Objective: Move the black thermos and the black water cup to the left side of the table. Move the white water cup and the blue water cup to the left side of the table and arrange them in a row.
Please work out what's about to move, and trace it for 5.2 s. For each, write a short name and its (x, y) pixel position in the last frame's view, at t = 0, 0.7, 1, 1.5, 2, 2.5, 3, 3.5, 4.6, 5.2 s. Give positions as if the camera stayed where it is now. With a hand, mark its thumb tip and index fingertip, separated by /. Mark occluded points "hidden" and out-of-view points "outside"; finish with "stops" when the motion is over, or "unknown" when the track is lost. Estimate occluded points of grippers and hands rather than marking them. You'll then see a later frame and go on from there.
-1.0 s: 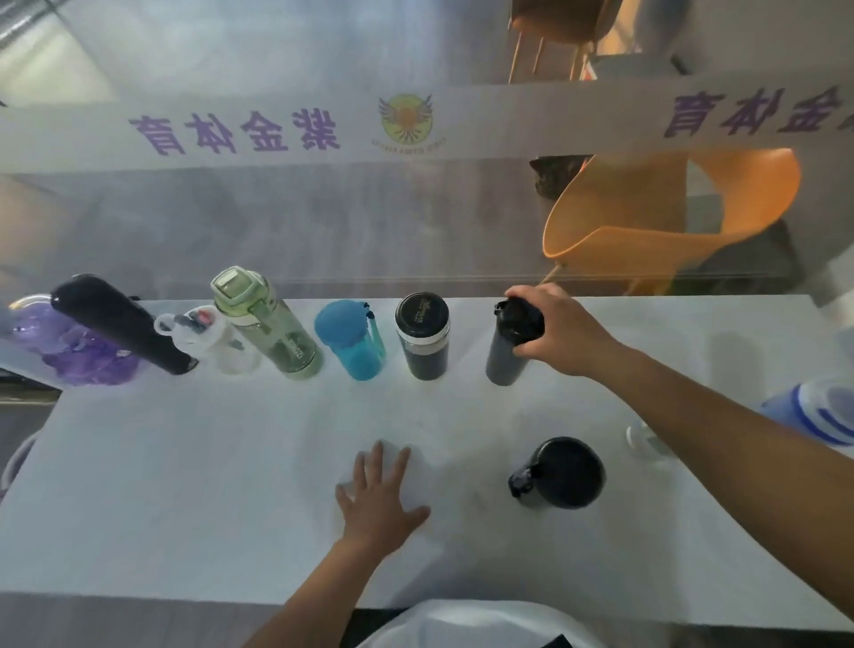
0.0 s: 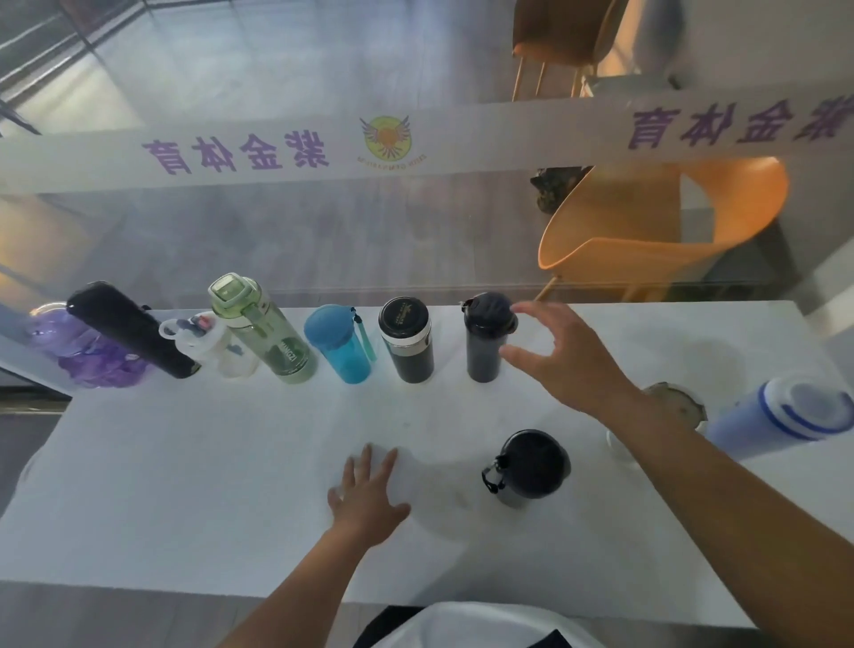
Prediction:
black cup with strap: (528, 468) (535, 434) (565, 352) (557, 340) (565, 340) stops
white cup with gray lid: (662, 417) (662, 417) (662, 417) (662, 417) (662, 417) (662, 417) (656, 400) (640, 349) stops
blue cup with white lid: (778, 417) (778, 417) (778, 417) (778, 417) (778, 417) (778, 417) (778, 417) (778, 417) (776, 415) (772, 346)
left hand: (408, 502)/(392, 445) (452, 517)/(442, 458) (459, 520)/(449, 462) (476, 533)/(453, 473) (477, 526)/(458, 470) (524, 506)/(512, 448) (531, 513)/(519, 455) (536, 527)/(521, 467) (594, 513)/(582, 453) (610, 519)/(591, 458)
right hand: (501, 347)/(511, 304) (531, 443)/(535, 376) (565, 363)/(560, 314) (564, 339)/(551, 297) (564, 341)/(568, 283) (659, 463)/(651, 396) (662, 421)/(649, 363) (646, 362)/(631, 309) (775, 426)/(801, 365) (778, 350)/(778, 298)

